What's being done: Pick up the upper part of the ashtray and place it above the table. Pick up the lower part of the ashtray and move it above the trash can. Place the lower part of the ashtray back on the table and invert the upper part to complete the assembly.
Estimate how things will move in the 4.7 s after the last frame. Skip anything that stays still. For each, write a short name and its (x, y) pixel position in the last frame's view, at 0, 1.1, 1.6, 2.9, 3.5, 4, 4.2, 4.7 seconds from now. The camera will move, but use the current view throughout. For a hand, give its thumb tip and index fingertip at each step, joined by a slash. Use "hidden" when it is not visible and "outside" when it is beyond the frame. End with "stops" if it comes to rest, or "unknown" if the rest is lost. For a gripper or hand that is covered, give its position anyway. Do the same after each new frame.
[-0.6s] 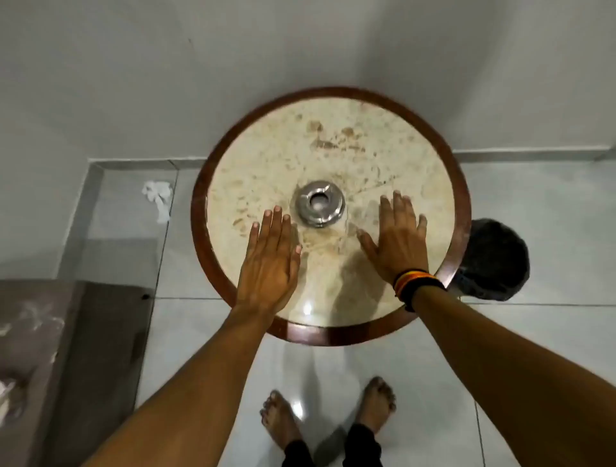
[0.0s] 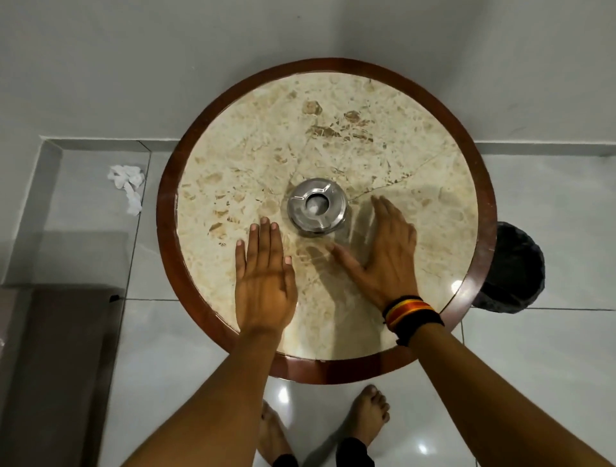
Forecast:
steel ashtray lid with center hole: (317, 205) (348, 133) (350, 136) (350, 136) (350, 136) (350, 136) (350, 136) (345, 133)
steel ashtray bowl: hidden (316, 207) (320, 210) (502, 272) (535, 241) (352, 201) (339, 210) (338, 212)
right hand: (333, 239)/(375, 198) (325, 148)/(369, 107) (325, 242)/(322, 234) (516, 285)/(516, 283) (545, 257)/(534, 256) (365, 233)/(363, 226) (355, 247)/(351, 236) (329, 144)/(367, 108)

